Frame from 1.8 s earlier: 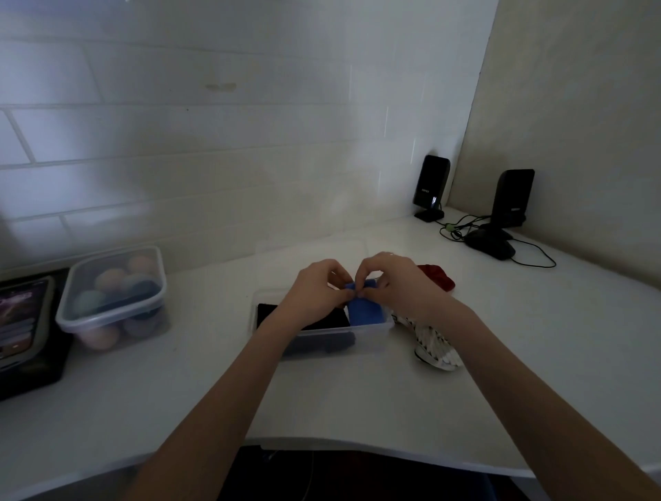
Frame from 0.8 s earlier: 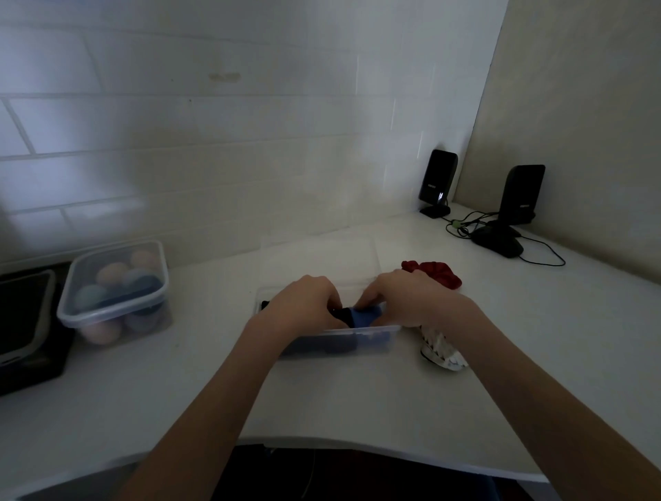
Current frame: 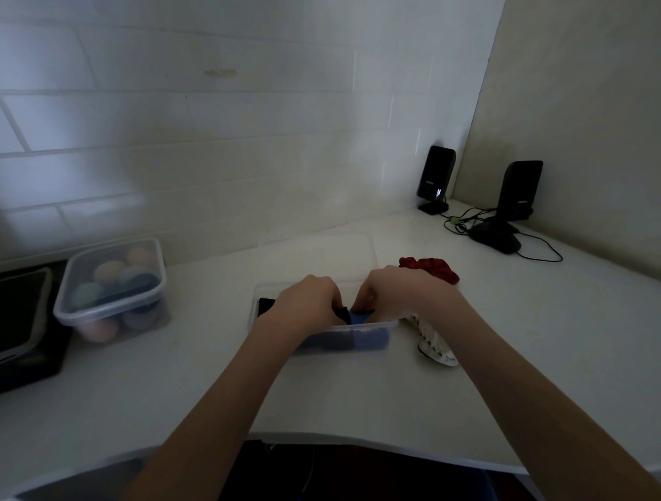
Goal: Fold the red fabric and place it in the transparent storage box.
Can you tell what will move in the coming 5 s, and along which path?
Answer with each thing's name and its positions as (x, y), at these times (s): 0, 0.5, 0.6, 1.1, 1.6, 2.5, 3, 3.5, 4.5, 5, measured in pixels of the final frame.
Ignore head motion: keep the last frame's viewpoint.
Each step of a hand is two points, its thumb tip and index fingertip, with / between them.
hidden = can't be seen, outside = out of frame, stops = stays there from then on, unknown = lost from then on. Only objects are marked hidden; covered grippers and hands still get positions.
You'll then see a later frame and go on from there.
red fabric scrunchie: (431, 269) (431, 269) (431, 269) (408, 276) (355, 261) (300, 267) (296, 278) (282, 292) (279, 310) (277, 307)
left hand: (344, 318)/(341, 311) (335, 287)/(333, 292) (322, 275)/(321, 283) (315, 283)/(317, 291) (344, 256)/(334, 239) (323, 267)/(321, 246) (314, 273)/(318, 257) (275, 292)/(291, 276) (280, 313)/(269, 291) (285, 317)/(275, 288)
right hand: (361, 325)/(348, 314) (402, 260)/(380, 255) (423, 248)/(403, 239) (408, 279)/(406, 277) (372, 258)/(355, 229) (323, 257)/(317, 233) (311, 259)/(301, 234) (299, 295)/(290, 276) (277, 344)/(283, 299) (288, 306)/(291, 281)

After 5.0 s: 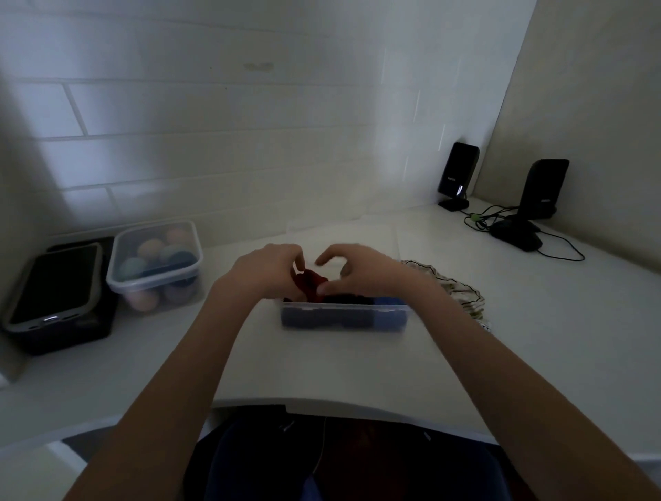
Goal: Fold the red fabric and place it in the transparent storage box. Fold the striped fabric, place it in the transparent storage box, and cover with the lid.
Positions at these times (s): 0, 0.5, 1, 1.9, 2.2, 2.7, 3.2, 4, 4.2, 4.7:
striped cream fabric: (455, 293) (455, 293) (445, 304) (428, 267) (414, 254) (375, 252) (382, 250) (378, 259) (373, 252) (368, 274)
left hand: (312, 296)/(303, 270) (366, 290)/(380, 289) (388, 299)/(389, 293) (389, 232)/(396, 239) (367, 218)/(370, 239) (332, 195)/(339, 198) (379, 246)/(380, 222) (368, 235)/(361, 243) (360, 246)/(365, 224) (354, 270)/(366, 254)
right hand: (316, 286)/(317, 264) (420, 267)/(419, 265) (411, 299)/(420, 272) (411, 228)/(397, 249) (422, 229)/(409, 235) (385, 251)/(390, 268) (390, 253)/(381, 240) (385, 226)/(365, 236) (389, 226)/(386, 220) (390, 260)/(369, 246)

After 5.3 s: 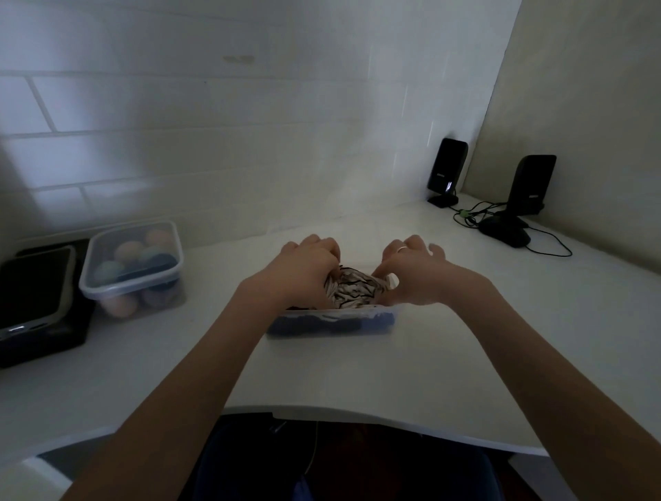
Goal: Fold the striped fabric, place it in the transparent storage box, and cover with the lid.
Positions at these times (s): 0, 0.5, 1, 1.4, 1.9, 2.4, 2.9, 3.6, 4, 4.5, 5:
red fabric scrunchie: (286, 295) (286, 295) (286, 295) (286, 295) (286, 295) (286, 295) (301, 300) (304, 295) (293, 285) stops
striped cream fabric: (354, 288) (357, 296) (355, 299) (356, 296) (354, 296) (354, 291) (344, 297) (340, 297) (349, 288) (355, 294) (351, 284)
left hand: (339, 301)/(339, 273) (336, 304)/(346, 280) (334, 319)/(340, 280) (328, 305)/(342, 277) (340, 310)/(347, 277) (298, 277)/(324, 265) (304, 295)/(301, 281) (311, 296)/(313, 276) (309, 289)/(313, 258) (328, 309)/(324, 300) (307, 262)/(318, 263)
right hand: (372, 297)/(369, 284) (378, 304)/(358, 279) (376, 309)/(365, 286) (383, 305)/(379, 280) (380, 307)/(376, 281) (384, 277)/(367, 255) (347, 301)/(320, 279) (343, 304)/(318, 280) (364, 286)/(354, 263) (380, 303)/(363, 279) (382, 288)/(368, 258)

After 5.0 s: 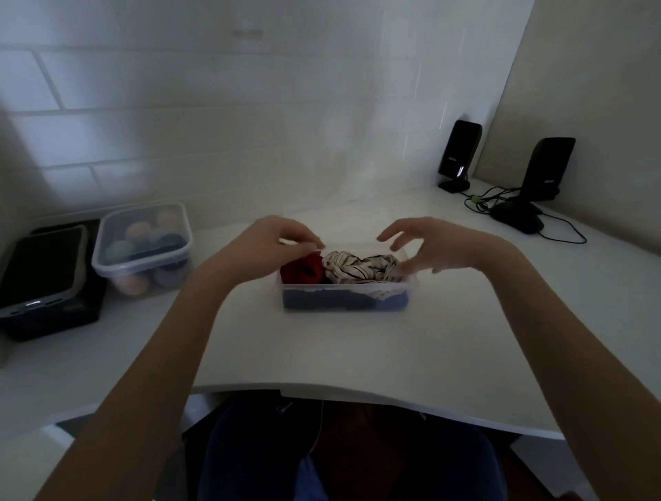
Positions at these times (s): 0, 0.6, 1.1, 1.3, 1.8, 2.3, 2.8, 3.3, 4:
transparent storage box with hinged lid: (345, 286) (347, 278) (348, 275) (349, 275) (345, 275) (348, 275) (340, 267) (275, 241) (233, 214)
left hand: (315, 244)/(326, 245) (267, 217)/(294, 222) (294, 234)/(303, 239) (303, 256)/(300, 233) (298, 256)/(308, 235) (326, 288)/(321, 256) (315, 304)/(326, 268) (302, 258)/(283, 218) (270, 244)/(239, 221)
right hand: (391, 271)/(377, 241) (416, 218)/(393, 224) (402, 228)/(396, 242) (396, 254)/(387, 237) (393, 250)/(389, 232) (372, 295)/(373, 252) (375, 274)/(362, 238) (304, 249)/(294, 221) (265, 223)/(261, 211)

